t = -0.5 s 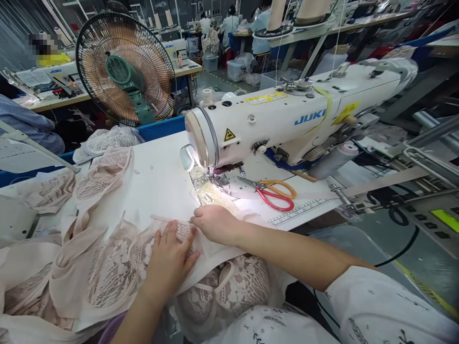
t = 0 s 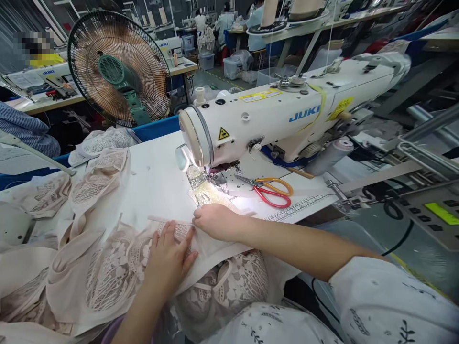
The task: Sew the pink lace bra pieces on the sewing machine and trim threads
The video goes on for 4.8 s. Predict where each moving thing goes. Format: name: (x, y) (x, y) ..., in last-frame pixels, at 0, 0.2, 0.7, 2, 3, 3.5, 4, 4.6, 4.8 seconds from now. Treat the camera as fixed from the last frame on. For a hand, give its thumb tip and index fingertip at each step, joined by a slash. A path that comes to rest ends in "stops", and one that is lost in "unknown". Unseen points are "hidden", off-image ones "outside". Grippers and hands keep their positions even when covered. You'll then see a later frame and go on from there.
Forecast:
pink lace bra piece: (139, 259) (139, 258) (139, 255) (138, 241) (147, 240) (148, 237) (150, 237) (154, 235) (155, 232)
left hand: (189, 249)/(192, 228) (189, 248)/(191, 229) (189, 248)/(191, 228) (200, 245)/(196, 227) (213, 244)/(207, 227) (215, 244)/(213, 228) (218, 243)/(217, 226) (229, 245)/(224, 232) (229, 244)/(225, 229)
right hand: (203, 225)/(204, 229) (207, 222)/(207, 227) (199, 222)/(199, 226) (197, 226)/(195, 223) (217, 222)/(209, 219) (215, 225)/(212, 225) (239, 223)/(231, 223) (225, 228)/(221, 224) (231, 226)/(230, 227)

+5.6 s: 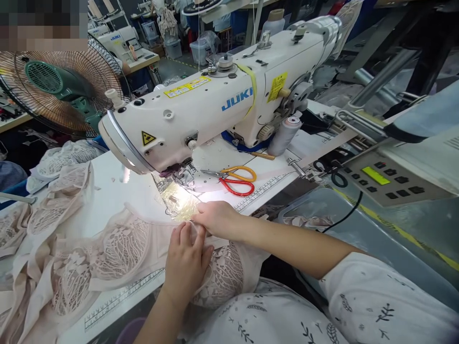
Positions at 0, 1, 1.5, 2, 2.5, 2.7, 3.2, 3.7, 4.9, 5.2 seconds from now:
pink lace bra piece: (118, 252) (121, 250) (122, 248) (128, 245) (122, 248) (120, 249) (121, 250) (120, 249) (108, 264) (110, 263)
left hand: (208, 244)/(203, 227) (209, 242)/(206, 223) (213, 242)/(208, 223) (212, 241)/(208, 221) (211, 241)/(209, 220) (209, 241)/(208, 220) (210, 240)/(208, 220) (211, 240)/(209, 220) (197, 256)/(208, 237) (199, 256)/(208, 240)
right hand: (204, 225)/(201, 225) (221, 215)/(217, 216) (210, 221)/(209, 221) (219, 215)/(219, 219) (231, 211)/(223, 212) (220, 216)/(213, 217) (222, 215)/(219, 217) (218, 217)/(213, 218) (202, 222)/(204, 222) (203, 214)/(203, 214)

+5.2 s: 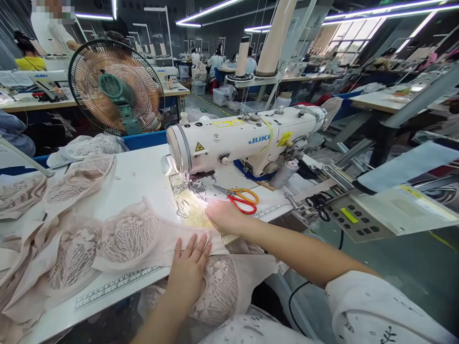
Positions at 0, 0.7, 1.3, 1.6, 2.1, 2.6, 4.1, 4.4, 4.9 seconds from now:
pink lace bra piece: (122, 241) (128, 238) (130, 236) (132, 234) (151, 233) (144, 240) (145, 237) stops
left hand: (201, 258)/(211, 244) (191, 262)/(209, 246) (213, 254)/(212, 239) (217, 252)/(215, 234) (225, 273)/(228, 255) (179, 235)/(179, 220) (182, 239)/(186, 223) stops
right hand: (212, 219)/(211, 220) (210, 205)/(207, 204) (213, 228)/(216, 226) (215, 226)/(216, 226) (237, 215)/(238, 216) (200, 230)/(199, 231) (198, 217)/(197, 218) (203, 216)/(195, 207) (196, 216)/(197, 221)

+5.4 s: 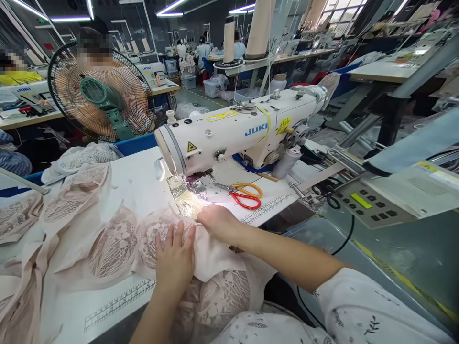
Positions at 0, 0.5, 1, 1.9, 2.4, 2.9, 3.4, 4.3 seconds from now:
right hand: (206, 223)/(203, 224) (200, 221)/(198, 224) (198, 220)/(199, 216) (202, 224)/(202, 227) (199, 222)/(199, 223) (199, 213)/(199, 215) (198, 221)/(200, 225) (204, 216)/(205, 222)

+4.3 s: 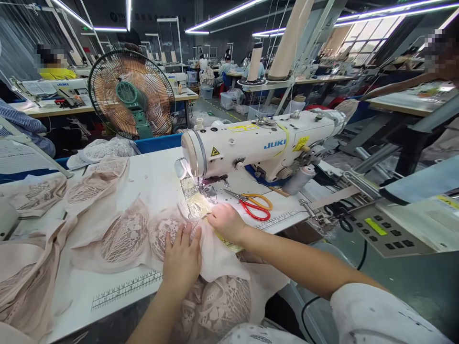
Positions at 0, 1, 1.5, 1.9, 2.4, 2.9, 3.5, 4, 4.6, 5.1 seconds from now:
pink lace bra piece: (159, 239) (159, 240) (168, 234) (176, 227) (171, 230) (163, 235) (174, 234) (179, 232) stops
red and yellow handled scissors: (250, 204) (250, 204) (250, 204) (250, 204) (249, 200) (236, 188) stops
pink elastic strip: hidden (263, 241) (323, 287) hidden hidden hidden hidden hidden hidden hidden
small metal thread snips: (207, 216) (248, 198) (254, 193) (258, 189) (263, 185) stops
left hand: (195, 246)/(199, 229) (190, 252)/(199, 236) (192, 235)/(194, 219) (226, 220)/(227, 220) (250, 257)/(258, 246) (183, 221)/(185, 217) (194, 219)/(194, 210) (206, 215)/(205, 205) (207, 211)/(204, 206) (208, 210)/(205, 202)
right hand: (213, 219)/(214, 225) (263, 204)/(260, 208) (326, 261)/(327, 267) (268, 197)/(267, 193) (256, 206)/(255, 201) (240, 192)/(241, 191) (213, 229)/(213, 219) (219, 221)/(219, 226) (217, 219)/(211, 213) (218, 218)/(210, 216)

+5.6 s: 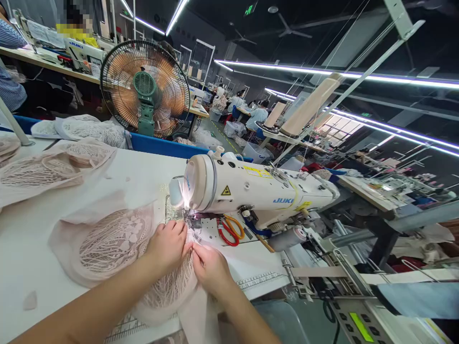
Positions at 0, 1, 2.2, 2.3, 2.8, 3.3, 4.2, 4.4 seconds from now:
pink lace bra piece: (143, 264) (146, 256) (157, 229) (157, 226) (160, 218) (163, 222) (169, 214) (167, 215)
left hand: (190, 241)/(187, 229) (180, 239)/(182, 226) (150, 251)/(161, 222) (149, 249)/(161, 220) (148, 230)/(161, 208) (160, 265)/(162, 247) (173, 244)/(172, 235) (187, 271)/(190, 250)
right hand: (196, 254)/(191, 256) (195, 250)/(189, 240) (193, 241)/(191, 238) (194, 242)/(190, 239) (197, 246)/(191, 242) (196, 243)/(190, 237) stops

